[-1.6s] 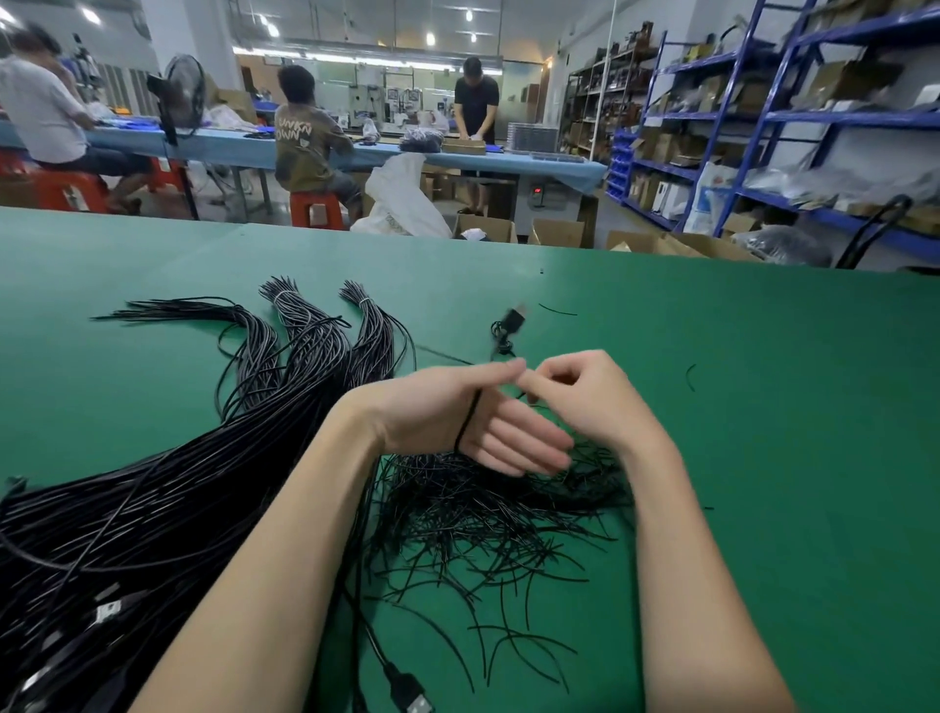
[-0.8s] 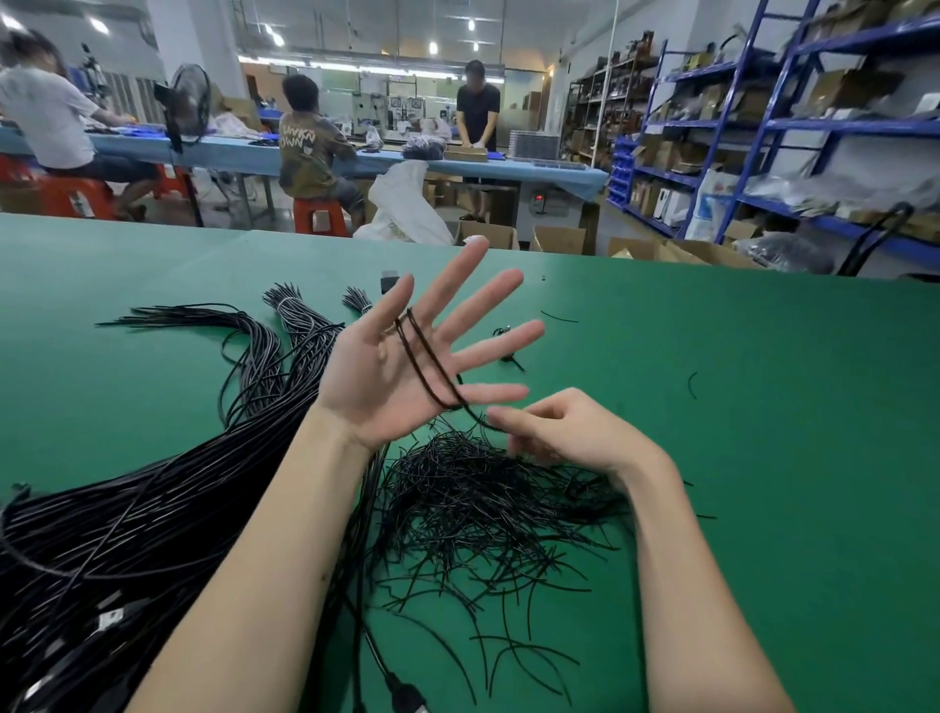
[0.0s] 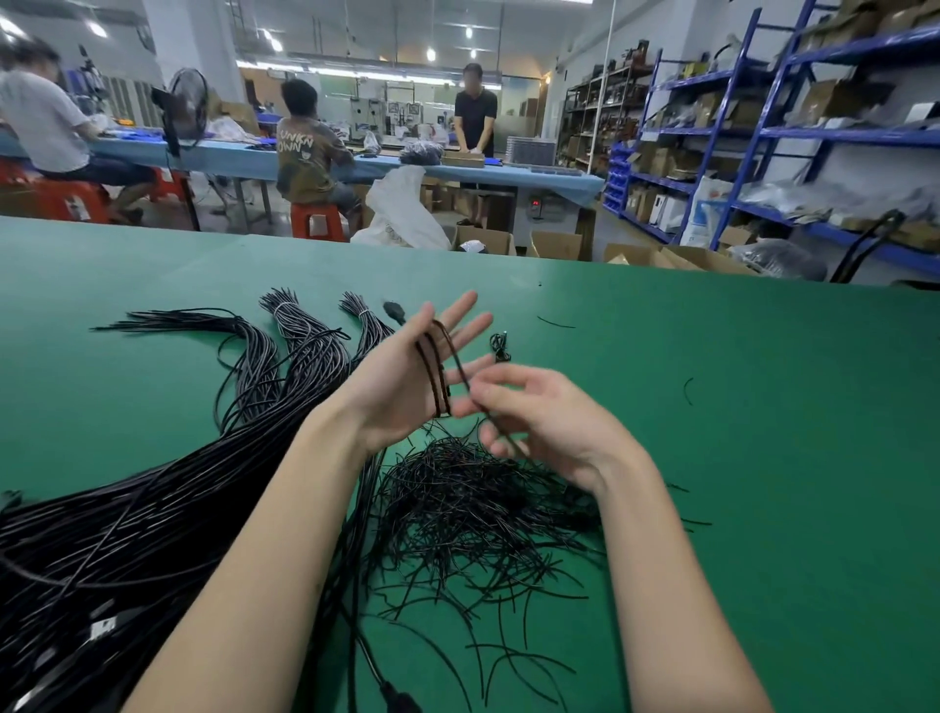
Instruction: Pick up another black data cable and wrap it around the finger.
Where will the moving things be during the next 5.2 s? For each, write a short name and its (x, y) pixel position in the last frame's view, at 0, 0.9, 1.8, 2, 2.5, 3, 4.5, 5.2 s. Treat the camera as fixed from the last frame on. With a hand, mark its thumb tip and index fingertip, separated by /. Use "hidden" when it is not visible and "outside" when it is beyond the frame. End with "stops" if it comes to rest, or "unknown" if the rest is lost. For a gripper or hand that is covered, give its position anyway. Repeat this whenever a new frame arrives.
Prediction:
black USB data cable: (438, 370) (471, 399) (488, 390) (505, 401) (508, 407) (501, 394) (476, 384) (497, 396)
left hand: (436, 304)/(479, 297) (506, 362)/(533, 405) (520, 372)/(518, 397) (538, 394)/(526, 419) (521, 379)/(511, 405) (514, 366)/(534, 388) (498, 359)/(499, 376) (511, 388)/(536, 394)
right hand: (471, 392)/(462, 396) (519, 341)/(518, 342) (533, 323)/(536, 334) (492, 368)/(487, 373) (501, 350)/(505, 379) (521, 377)/(517, 366) (516, 358)/(522, 382) (497, 359)/(501, 369)

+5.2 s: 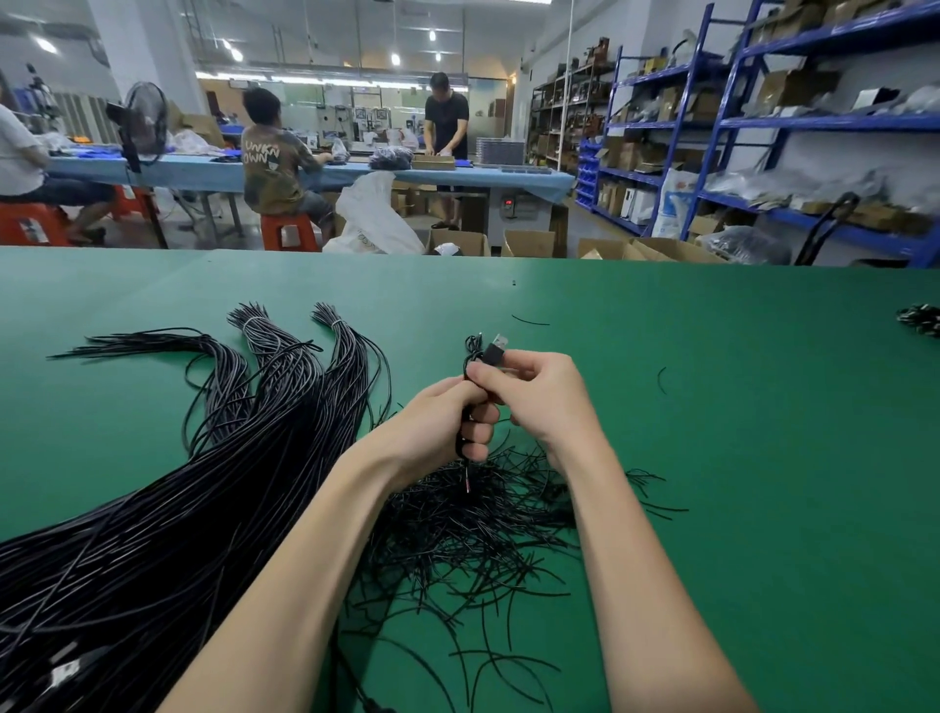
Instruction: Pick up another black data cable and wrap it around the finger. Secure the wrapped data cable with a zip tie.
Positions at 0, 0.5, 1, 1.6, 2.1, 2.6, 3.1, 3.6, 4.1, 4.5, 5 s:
black USB data cable: (470, 400) (479, 405) (477, 394) (493, 395) (470, 378) (434, 376) (464, 374) (469, 363) (482, 358) (487, 364) (485, 368)
thin black tie: hidden hidden hidden hidden hidden (472, 429) (472, 361) (457, 357) (482, 372) stops
left hand: (483, 390)/(509, 395) (480, 398)/(505, 407) (478, 380)/(466, 388) (506, 402)/(485, 402) (465, 385)/(467, 393) (439, 372)/(441, 377) (463, 377)/(466, 381) (462, 372)/(467, 371) (476, 367)/(482, 362) (475, 369)/(482, 367) (472, 371)/(486, 371)
right hand: (467, 362)/(472, 372) (474, 376)/(482, 396) (484, 370)/(488, 371) (497, 378)/(500, 382) (486, 411)/(489, 410) (478, 429)/(478, 432) (489, 371)/(488, 370) (464, 377)/(468, 383) (480, 376)/(483, 383) (475, 385)/(484, 389) (480, 385)/(468, 391)

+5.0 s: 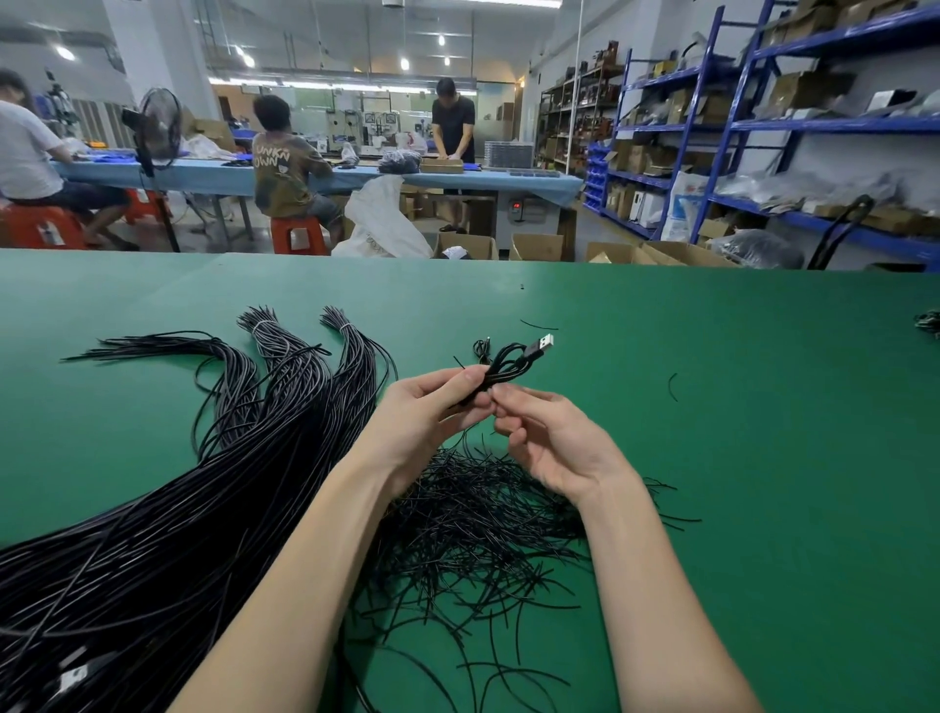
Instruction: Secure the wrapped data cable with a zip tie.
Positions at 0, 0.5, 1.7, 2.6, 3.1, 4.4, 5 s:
black USB data cable: (493, 375) (492, 385) (482, 395) (474, 398) (474, 394) (474, 387) (477, 380)
thin black tie: (488, 385) (483, 394) (462, 385) (480, 389) (480, 379) (474, 380) (477, 372)
left hand: (480, 378)/(494, 378) (479, 383)/(493, 391) (477, 395)/(471, 395) (475, 385)/(473, 391) (474, 370)/(484, 379) (469, 385)/(482, 387) (474, 376)/(488, 370)
right hand: (489, 392)/(476, 399) (488, 408)/(475, 408) (479, 391)/(477, 398) (482, 392)/(486, 399) (482, 381)/(486, 390) (474, 374)/(478, 383) (480, 365)/(478, 377)

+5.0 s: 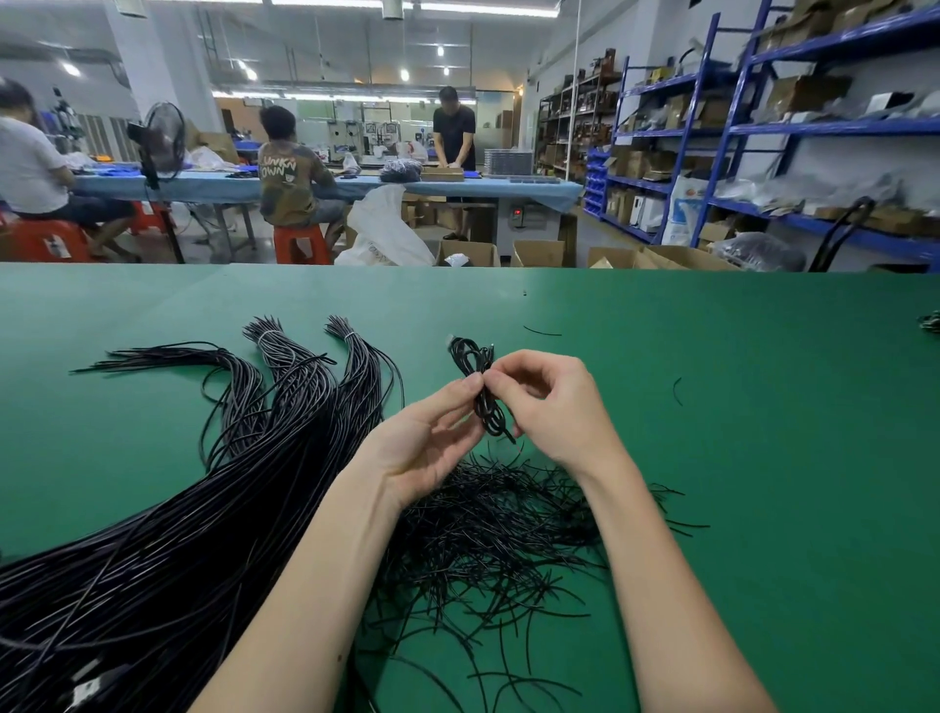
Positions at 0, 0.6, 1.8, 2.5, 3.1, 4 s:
black USB data cable: (483, 388) (488, 377) (481, 405) (489, 394) (501, 385) (474, 371)
thin black tie: (483, 379) (498, 372) (488, 402) (493, 390) (508, 380) (484, 380)
left hand: (481, 384)/(494, 377) (472, 399)/(470, 379) (483, 413)/(493, 407) (491, 397)/(494, 387) (484, 387)/(495, 372) (489, 403)/(489, 380)
right hand: (486, 372)/(484, 385) (502, 367)/(502, 378) (503, 407)/(494, 392) (497, 386)/(496, 392) (513, 385)/(499, 388) (487, 385)/(491, 391)

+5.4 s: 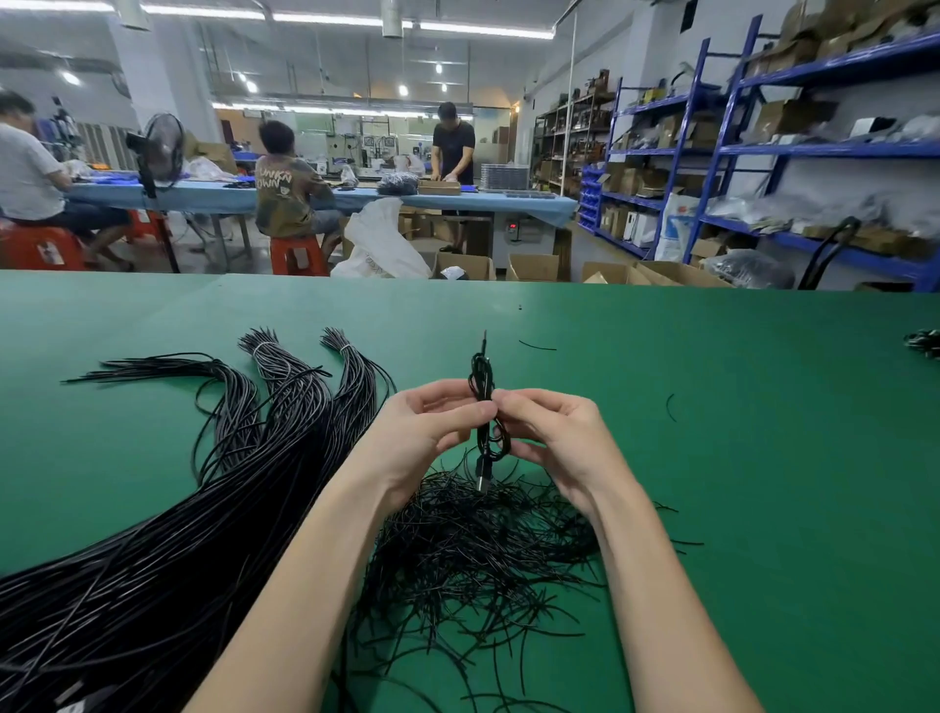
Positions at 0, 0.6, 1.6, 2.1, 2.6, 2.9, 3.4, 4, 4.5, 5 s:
black USB data cable: (486, 410) (480, 408) (460, 428) (471, 415) (478, 414) (480, 426) (469, 417) (478, 421) (500, 388) (502, 379)
thin black tie: (489, 403) (485, 399) (469, 424) (475, 412) (485, 414) (488, 424) (474, 413) (479, 421) hidden hidden
left hand: (491, 416)/(490, 394) (482, 408)/(492, 396) (461, 421)/(467, 427) (470, 420)/(490, 411) (479, 419)/(490, 391) (481, 431)/(488, 406) (470, 417)/(470, 404) (466, 414)/(453, 387) (440, 410)/(444, 405) (443, 410)/(450, 411)
right hand: (490, 399)/(487, 400) (490, 400)/(489, 392) (470, 433)/(480, 430) (473, 410)/(483, 422) (491, 409)/(480, 408) (477, 426)/(485, 433) (474, 413)/(475, 421) (495, 433)/(496, 431) (510, 399)/(510, 394) (504, 395)/(504, 375)

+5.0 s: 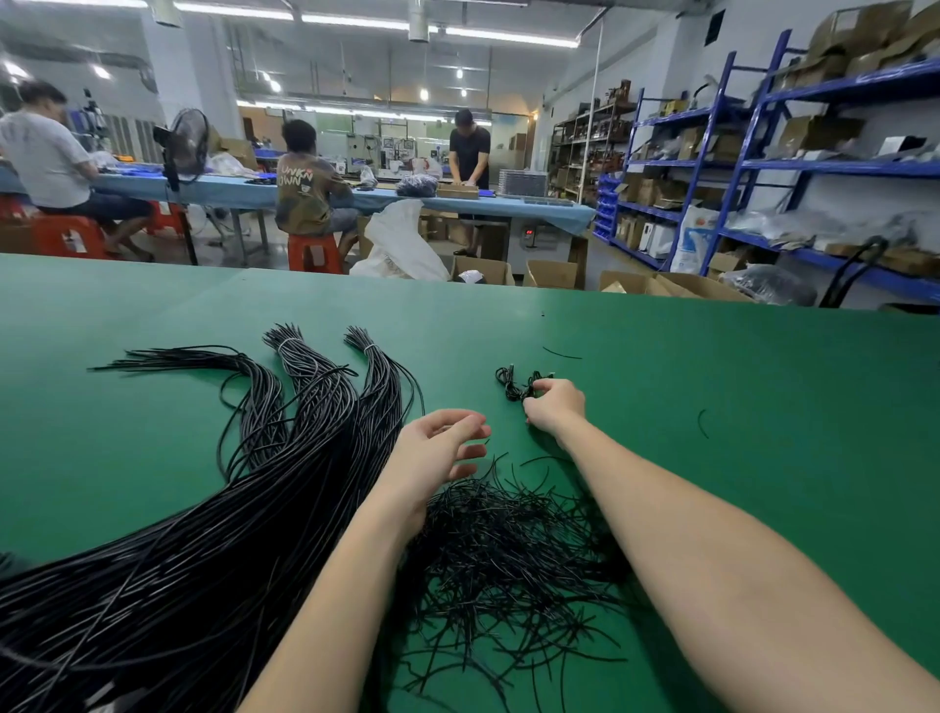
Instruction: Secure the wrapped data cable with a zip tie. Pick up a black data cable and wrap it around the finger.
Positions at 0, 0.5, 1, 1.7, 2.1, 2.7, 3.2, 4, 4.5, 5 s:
black USB data cable: (532, 387) (541, 394) (548, 400) stops
black USB data cable: hidden hidden (411, 460) (426, 462) (440, 451) (473, 430) (496, 437) (469, 432) (453, 461) (462, 480)
left hand: (477, 416)/(484, 418) (493, 429)/(498, 434) (416, 450)/(412, 452) (435, 438)/(437, 438) (446, 385)/(454, 407) (458, 404)/(449, 401) (525, 449)/(520, 466) (461, 363)/(522, 394) (494, 375)/(574, 456) (541, 422)/(582, 520)
right hand: (532, 403)/(532, 383) (525, 404)/(515, 398) (497, 462)/(487, 471) (467, 444)/(466, 455) (438, 442)/(434, 453) (495, 436)/(489, 449) (529, 409)/(532, 398) (462, 447)/(456, 481) unknown

